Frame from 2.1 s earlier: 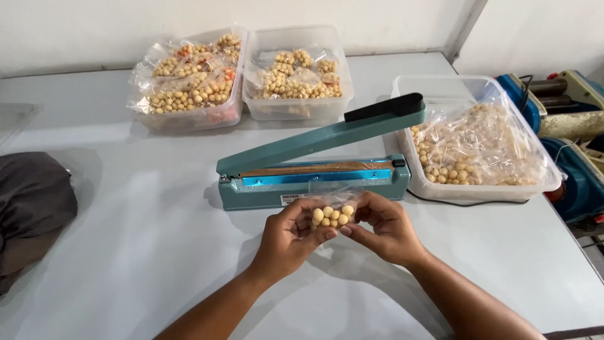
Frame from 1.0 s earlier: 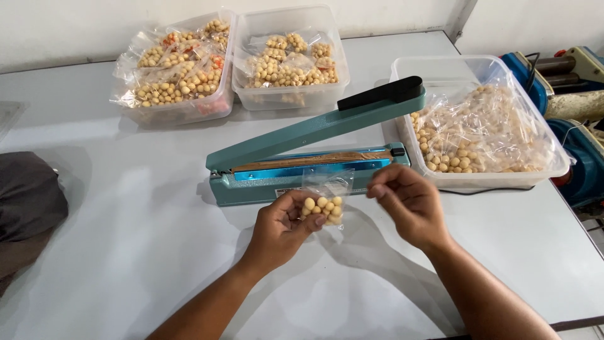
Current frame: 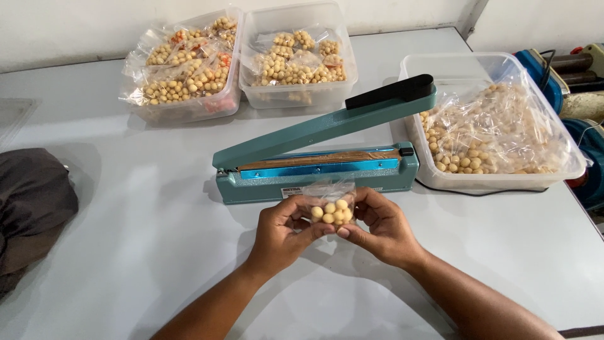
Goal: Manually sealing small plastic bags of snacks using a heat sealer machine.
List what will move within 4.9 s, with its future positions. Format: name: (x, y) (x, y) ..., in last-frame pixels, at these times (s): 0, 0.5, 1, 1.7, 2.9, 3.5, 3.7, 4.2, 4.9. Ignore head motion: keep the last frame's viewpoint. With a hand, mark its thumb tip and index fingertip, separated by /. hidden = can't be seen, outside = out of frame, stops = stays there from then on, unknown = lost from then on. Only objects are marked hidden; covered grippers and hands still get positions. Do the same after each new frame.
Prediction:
left hand: (332, 227)/(322, 204) (332, 222)/(322, 201) (323, 212)/(323, 202) (327, 221)/(321, 204) (326, 215)/(325, 202) (314, 204)/(316, 202) (315, 204)/(315, 203) (311, 201)/(315, 200) (306, 200)/(311, 206)
right hand: (337, 229)/(342, 209) (346, 214)/(344, 206) (346, 216)/(348, 200) (353, 211)/(357, 198) (350, 212)/(352, 205) (356, 204)/(359, 207) (355, 203)/(355, 203) stops

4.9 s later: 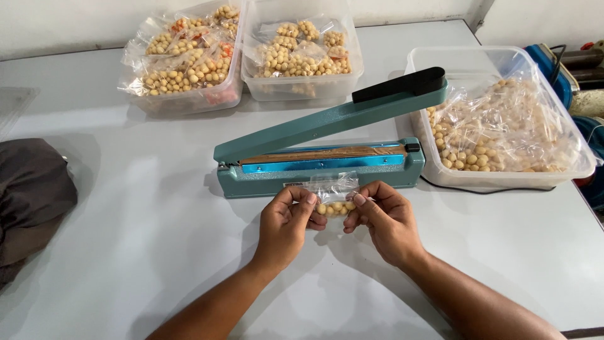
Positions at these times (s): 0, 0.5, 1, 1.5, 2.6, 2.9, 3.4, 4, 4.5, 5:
small clear plastic bag of round snacks: (334, 201) (333, 200) (333, 202) (333, 199) (327, 182) (324, 177) (323, 178) (318, 177) (319, 185) (322, 182)
left hand: (310, 196)/(315, 202) (306, 196)/(312, 202) (305, 196)/(311, 196) (307, 195)/(312, 193) (298, 170)/(304, 178) (298, 162)/(301, 173) (297, 165)/(300, 174) (290, 163)/(292, 168) (288, 168)/(293, 171) (299, 171)/(305, 176)
right hand: (359, 198)/(356, 201) (361, 197)/(360, 203) (361, 198)/(359, 185) (360, 196)/(352, 195) (352, 165)/(347, 175) (350, 157)/(346, 171) (346, 160)/(343, 171) (345, 163)/(336, 168) (343, 167)/(337, 170) (344, 167)/(340, 173)

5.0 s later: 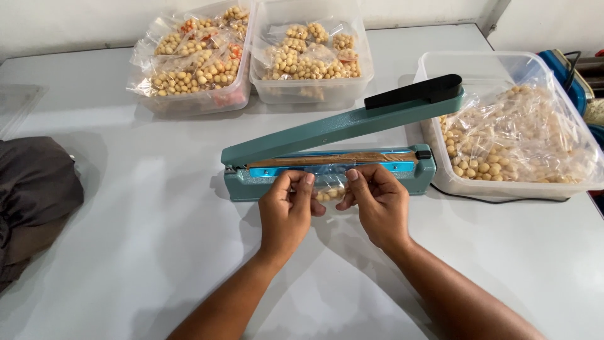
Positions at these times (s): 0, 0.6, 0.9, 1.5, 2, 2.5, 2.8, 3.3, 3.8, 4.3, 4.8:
small clear plastic bag of round snacks: (330, 188) (331, 189) (331, 191) (331, 193) (327, 193) (335, 196) (334, 192) (335, 192) (333, 191) (321, 181) (315, 176)
left hand: (307, 177)/(312, 182) (306, 173)/(308, 178) (306, 172)/(308, 176) (304, 170)/(304, 176) (292, 173)/(301, 180) (341, 223)/(333, 191) (333, 213)/(330, 194) (335, 213)/(332, 196) (339, 211)/(333, 198) (326, 191)/(319, 197) (320, 183)/(316, 195)
right hand: (353, 174)/(348, 179) (353, 171)/(348, 185) (354, 169)/(350, 183) (354, 166)/(352, 185) (353, 167)/(350, 184) (360, 169)/(354, 184) (358, 166)/(356, 181) (356, 164)/(359, 170) (370, 156)/(375, 162) (370, 160)/(373, 165) (329, 196)/(340, 190)

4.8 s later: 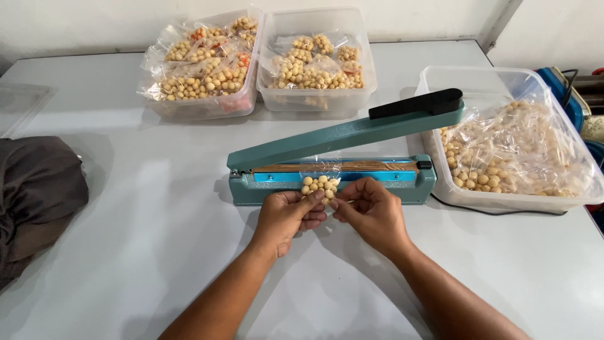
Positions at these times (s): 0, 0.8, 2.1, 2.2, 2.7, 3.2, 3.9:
teal heat sealer lever with black handle: (349, 133) (349, 133) (349, 136) (349, 138) (345, 149) (344, 151) (343, 156)
right hand: (333, 203)/(344, 197) (338, 198)/(338, 201) (379, 145)/(393, 84) (378, 150)/(393, 87) (380, 167)/(391, 109) (380, 170)/(391, 116) (378, 177)/(392, 123)

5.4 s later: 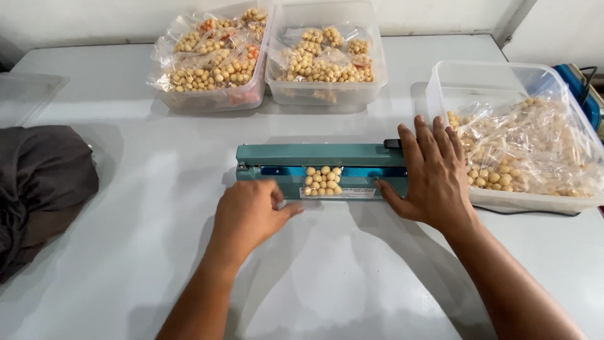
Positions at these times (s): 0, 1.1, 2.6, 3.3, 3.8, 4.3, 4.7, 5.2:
teal heat sealer lever with black handle: (350, 154) (351, 157) (349, 157) (349, 154) (350, 154) (351, 150) (355, 138) (361, 127)
left hand: (304, 211)/(278, 205) (346, 220)/(326, 155) (301, 176)/(325, 153) (299, 175)/(325, 150) (311, 191)/(325, 151) (332, 206)/(317, 152) (331, 202)/(312, 148) (333, 197)/(301, 157)
right hand: (378, 180)/(403, 128) (371, 186)/(404, 133) (375, 193)/(408, 133) (378, 195)/(409, 126) (379, 193)/(412, 123) (369, 181)/(413, 113) (365, 159)/(414, 87) (369, 147)/(389, 141)

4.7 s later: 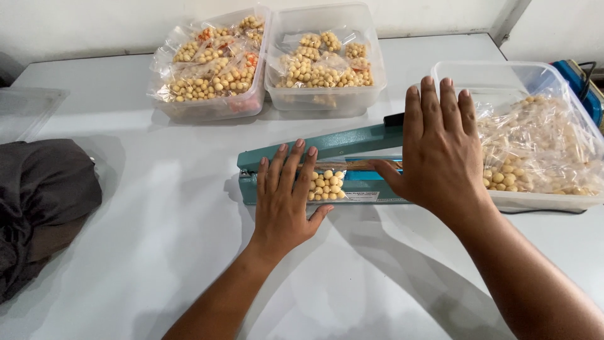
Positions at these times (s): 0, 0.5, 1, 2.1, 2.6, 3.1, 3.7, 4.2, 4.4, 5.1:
small clear plastic bag of round snacks: (327, 184) (327, 184) (326, 180) (330, 179) (343, 196) (349, 196) (346, 194) (345, 196) (346, 199) (331, 198)
teal heat sealer lever with black handle: (357, 141) (363, 130) stops
left hand: (334, 205)/(313, 152) (336, 201)/(303, 162) (324, 196)/(321, 186) (318, 193)/(315, 192) (345, 212)/(334, 192) (343, 214)/(338, 201) (347, 215)/(340, 202) (348, 213)/(339, 202) (347, 211)/(337, 202) (318, 200)/(320, 204)
right hand: (367, 162)/(415, 88) (371, 150)/(392, 143) (335, 185)/(337, 202) (341, 191)/(344, 187) (362, 215)/(363, 196) (355, 216)/(361, 206) (357, 215)/(361, 207) (355, 215)/(360, 211) (353, 216)/(358, 203) (365, 207)/(366, 211)

